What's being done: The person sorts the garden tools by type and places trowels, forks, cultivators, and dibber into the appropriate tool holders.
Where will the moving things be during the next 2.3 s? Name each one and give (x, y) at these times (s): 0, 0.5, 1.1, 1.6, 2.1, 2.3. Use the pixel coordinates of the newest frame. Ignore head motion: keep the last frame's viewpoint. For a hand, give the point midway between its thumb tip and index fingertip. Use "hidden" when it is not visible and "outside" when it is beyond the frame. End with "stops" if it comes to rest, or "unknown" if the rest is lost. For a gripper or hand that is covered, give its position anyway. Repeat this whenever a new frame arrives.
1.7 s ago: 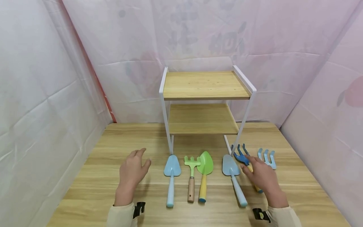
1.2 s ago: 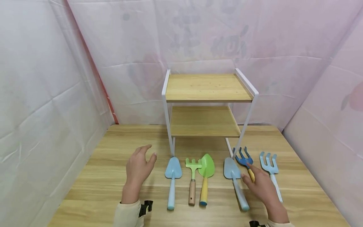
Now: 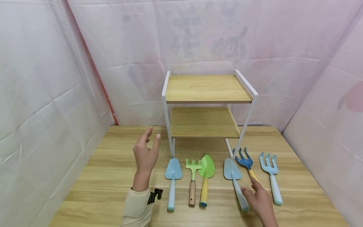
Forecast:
left hand: (158, 132) (160, 127) (164, 120) (166, 110) (167, 103) (168, 100)
right hand: (252, 185) (246, 190) (244, 191) (239, 198) (243, 199) (245, 196)

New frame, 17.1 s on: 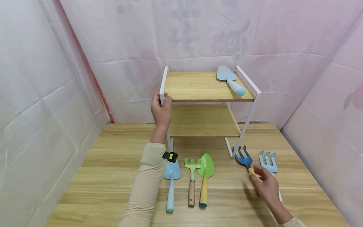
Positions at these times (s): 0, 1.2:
right hand: (258, 171) (261, 180)

